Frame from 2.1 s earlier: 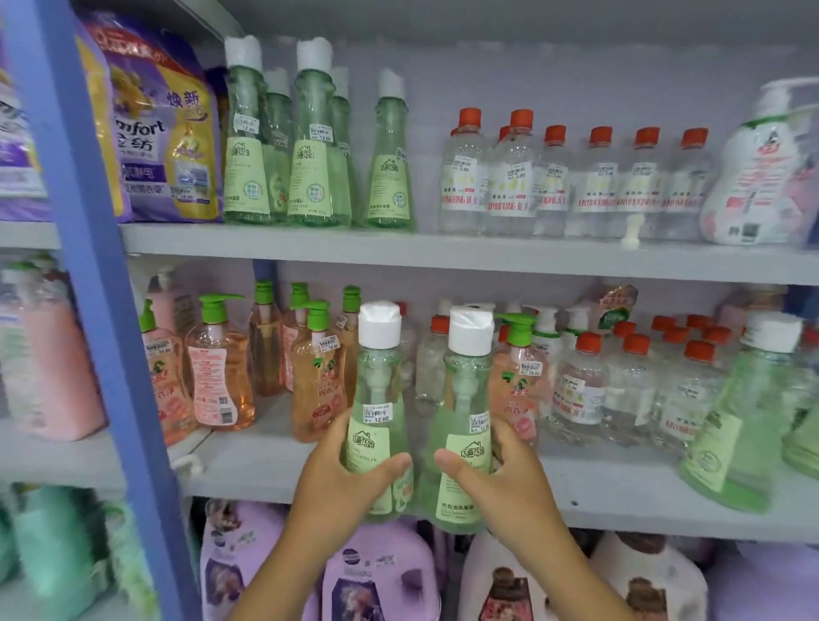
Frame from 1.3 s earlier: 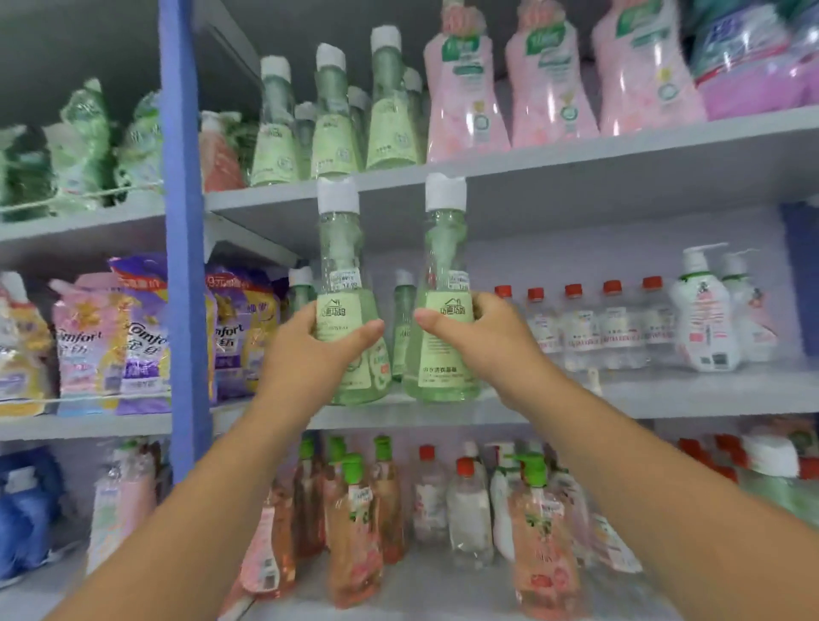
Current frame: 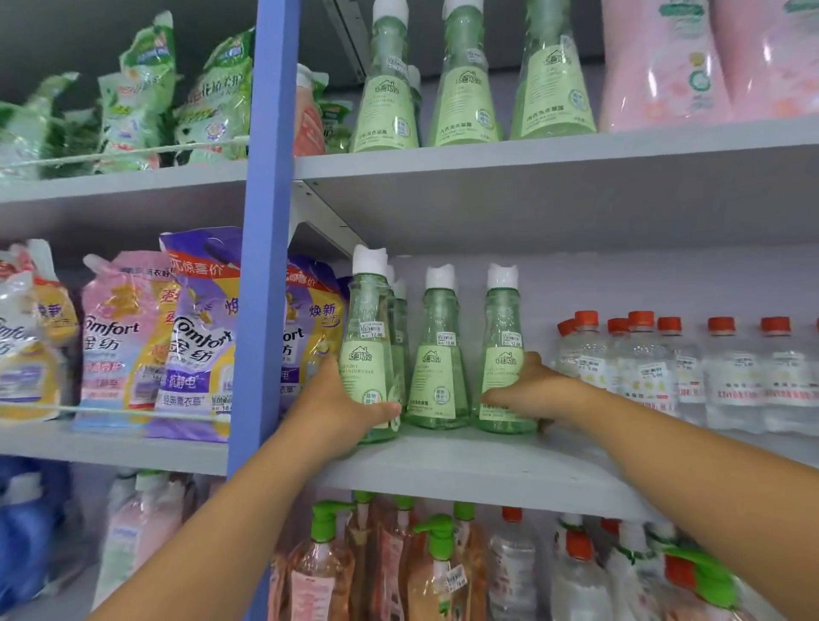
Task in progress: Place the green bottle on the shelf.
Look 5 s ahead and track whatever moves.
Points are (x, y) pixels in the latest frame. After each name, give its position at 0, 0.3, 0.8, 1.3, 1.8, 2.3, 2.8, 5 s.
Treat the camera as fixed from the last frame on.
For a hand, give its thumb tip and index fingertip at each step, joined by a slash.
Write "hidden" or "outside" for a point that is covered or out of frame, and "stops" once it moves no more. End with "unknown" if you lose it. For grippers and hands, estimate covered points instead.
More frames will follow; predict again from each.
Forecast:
peach-pink bottle with green pump: (320, 576) (320, 576) (320, 576) (320, 576) (402, 616) outside outside (532, 617)
peach-pink bottle with green pump: (438, 589) (438, 589) (438, 589) outside outside outside stops
peach-pink bottle with green pump: (361, 545) (361, 545) (361, 545) (361, 545) (361, 545) (361, 545) (392, 542) (387, 535)
peach-pink bottle with green pump: (409, 554) (409, 554) (409, 554) (409, 554) (409, 554) (409, 554) (409, 554) (444, 543)
left hand: (403, 404)/(363, 361) (404, 396)/(365, 361) (374, 379)/(350, 344) outside/(296, 582) outside/(379, 595) (416, 560)/(398, 553) (415, 540)/(395, 540) (421, 592)/(421, 567)
right hand: (480, 398)/(516, 366) (476, 401)/(515, 365) (476, 390)/(530, 354) outside/(472, 565) outside outside/(595, 620) outside/(514, 584) (436, 491)/(454, 491)

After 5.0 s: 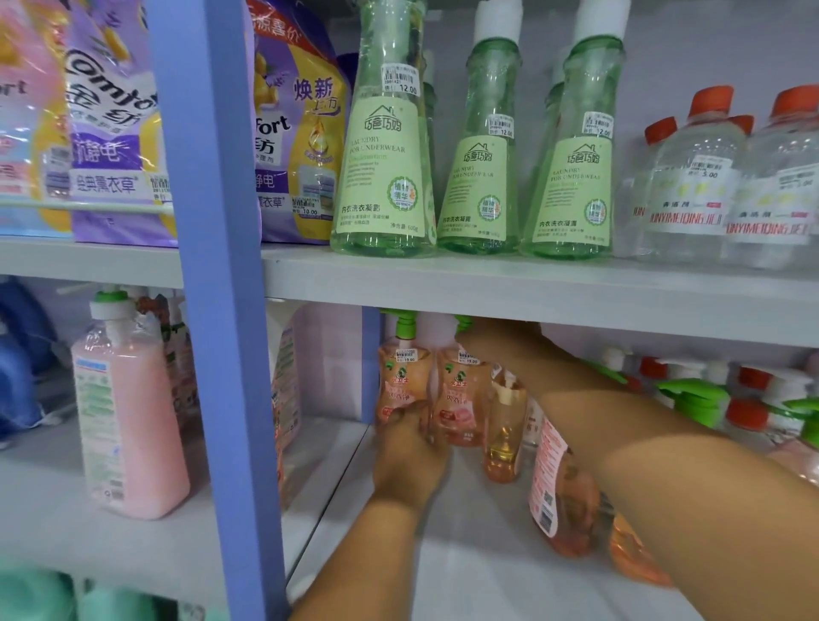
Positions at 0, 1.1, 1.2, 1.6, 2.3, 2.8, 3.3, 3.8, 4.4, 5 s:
peach-pink bottle with green pump: (569, 474) (569, 474) (569, 474) (569, 474) (569, 474) (569, 474) (569, 474) (508, 485) (402, 427) (400, 417)
peach-pink bottle with green pump: (665, 499) (665, 499) (665, 499) (665, 499) (665, 499) (665, 499) (682, 495) (624, 484) (482, 431) (466, 423)
peach-pink bottle with green pump: (462, 387) (450, 375) (450, 375) (450, 375) hidden hidden hidden hidden hidden hidden
peach-pink bottle with green pump: (504, 423) (473, 416) (470, 415) (468, 404) (456, 402) (459, 393) (459, 393) (459, 393) hidden hidden
peach-pink bottle with green pump: hidden hidden (358, 420) (390, 395) (395, 394) (398, 394) (398, 394) (398, 394) hidden hidden
right hand: (457, 337)/(474, 339) (471, 412)/(497, 383) (461, 413)/(487, 384) (470, 429)/(485, 384) (452, 424)/(472, 401) (458, 436)/(473, 415) (657, 524)/(700, 489) (604, 533)/(630, 478) (463, 468)/(494, 428) (446, 459)/(483, 416)

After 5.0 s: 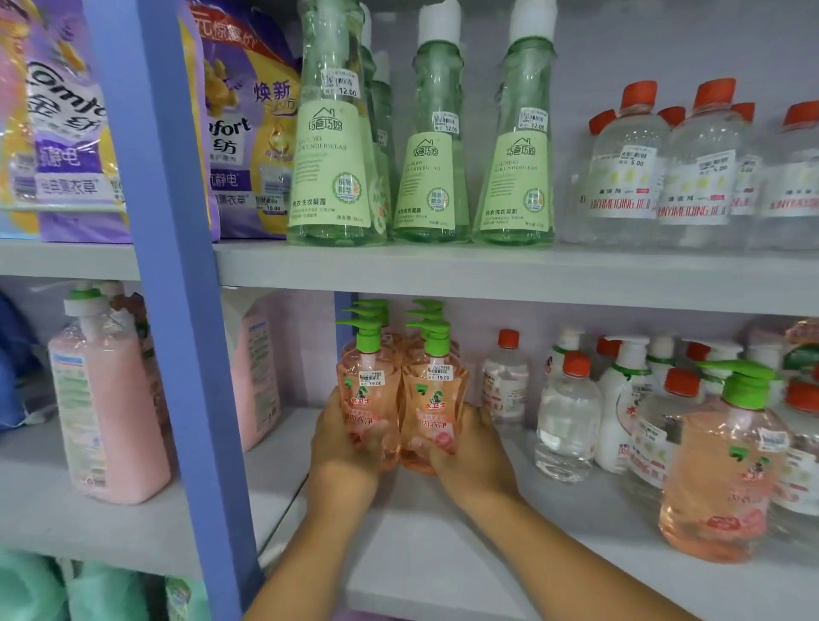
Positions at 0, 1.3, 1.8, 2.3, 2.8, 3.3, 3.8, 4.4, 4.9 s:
peach-pink bottle with green pump: (433, 403) (451, 399) (433, 405) (429, 403) (433, 387) stops
peach-pink bottle with green pump: (723, 471) (407, 443) (360, 421) (359, 420) hidden hidden hidden (360, 390) (360, 390)
left hand: (393, 414)/(375, 392) (438, 474)/(402, 421) (373, 443)/(341, 399) (384, 453)/(345, 406) (770, 546)/(707, 483) outside outside outside unknown
right hand: (414, 438)/(451, 397) (422, 501)/(432, 443) (425, 434)/(437, 406) (432, 435)/(448, 415) outside outside outside outside unknown

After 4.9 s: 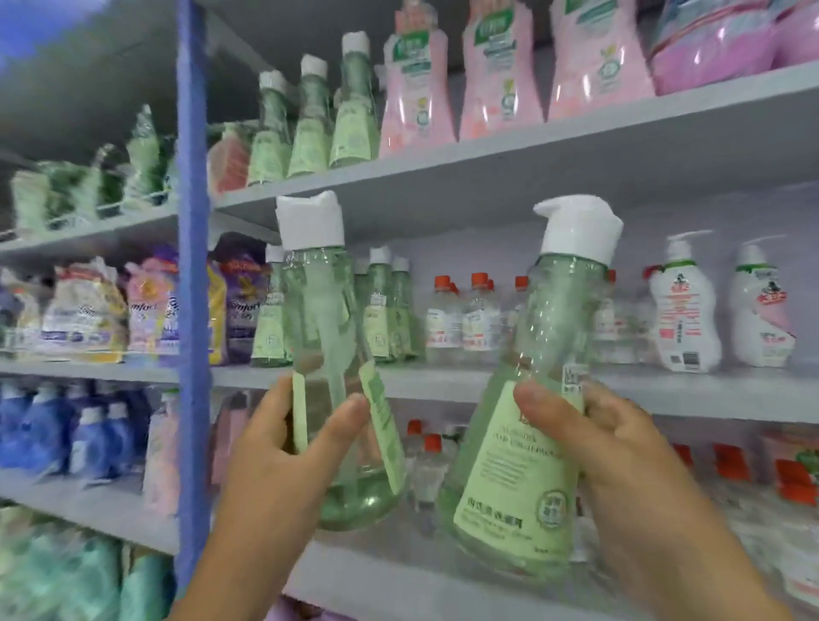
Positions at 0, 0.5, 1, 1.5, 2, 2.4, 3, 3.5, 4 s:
green bottle with white cap: (335, 378) (297, 308) (308, 314) (307, 312) (306, 316) (306, 316) (306, 316) (315, 315) (313, 314)
green bottle with white cap: (531, 410) (355, 309) (356, 315) (352, 314) (358, 315) (364, 315) (363, 313) (366, 315) (369, 315)
left hand: (362, 395)/(341, 360) (312, 306)/(289, 294) (318, 328)/(298, 306) (323, 326)/(294, 305) (284, 316)/(275, 313) (281, 316)/(269, 304) (266, 310)/(250, 289) (320, 313)/(312, 306) (311, 316)/(302, 294)
right hand: (527, 429)/(503, 390) (324, 298)/(347, 305) (336, 306)/(354, 314) (327, 303)/(353, 301) (336, 302)/(361, 296) (345, 307)/(361, 302) (336, 302)/(362, 300) (349, 302)/(365, 298) (347, 300)/(362, 294)

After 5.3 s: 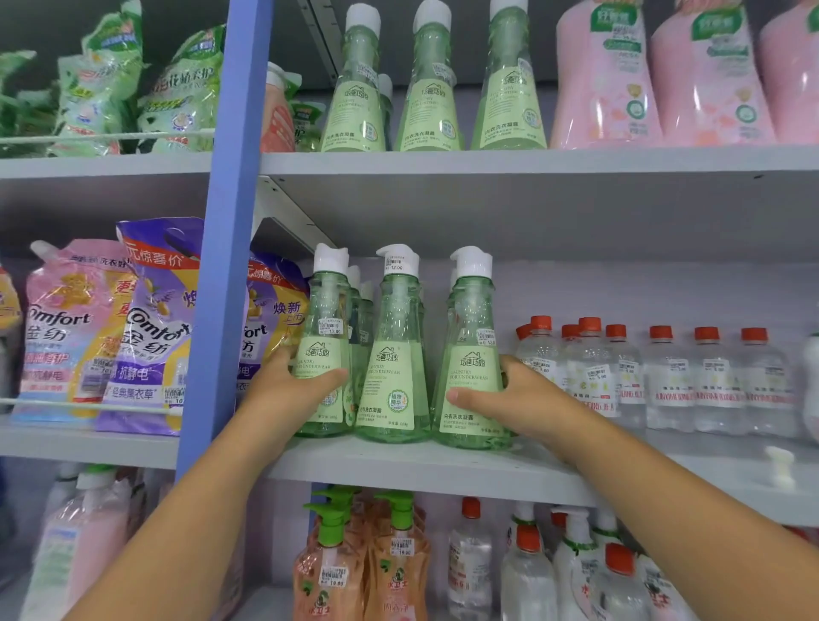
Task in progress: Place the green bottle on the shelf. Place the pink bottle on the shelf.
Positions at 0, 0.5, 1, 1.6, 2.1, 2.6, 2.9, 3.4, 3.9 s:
left hand: (344, 368)/(319, 349) (349, 370)/(317, 348) (489, 588)/(443, 531) outside outside outside outside/(518, 586) outside outside/(779, 537)
right hand: (445, 393)/(466, 370) (442, 398)/(461, 382) (687, 574)/(677, 476) outside outside outside outside outside outside

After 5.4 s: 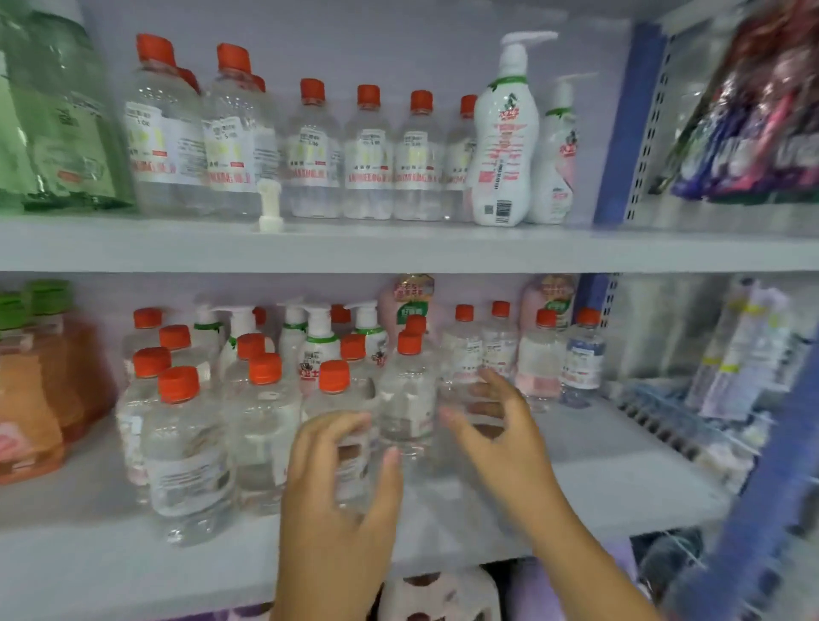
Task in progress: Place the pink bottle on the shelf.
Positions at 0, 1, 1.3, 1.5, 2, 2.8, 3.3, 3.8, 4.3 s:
clear bottle with red cap: (540, 361) (506, 438) (191, 537) (66, 520) (93, 467) (93, 467) hidden hidden hidden
clear bottle with red cap: (582, 359) (550, 397) (445, 426) (409, 436) (396, 428) (414, 438) stops
clear bottle with red cap: (418, 348) (418, 348) (418, 348) (418, 348) (418, 348) (430, 363) (565, 398) (555, 395) (516, 371)
pink bottle with green label: (412, 314) (412, 314) (412, 314) (412, 314) (412, 314) (412, 314) (413, 333) (415, 351) (430, 358)
left hand: (397, 452)/(376, 419) (548, 451)/(496, 390) (262, 533)/(149, 484) (119, 518)/(10, 468) (108, 480)/(31, 425) (452, 397)/(448, 369) unknown
right hand: (441, 409)/(473, 364) (535, 415)/(550, 381) (428, 465)/(441, 414) (384, 472)/(406, 411) (366, 457)/(401, 400) (420, 331)/(418, 340) (549, 354)/(550, 350) (536, 401)/(550, 352) (501, 375)/(516, 332)

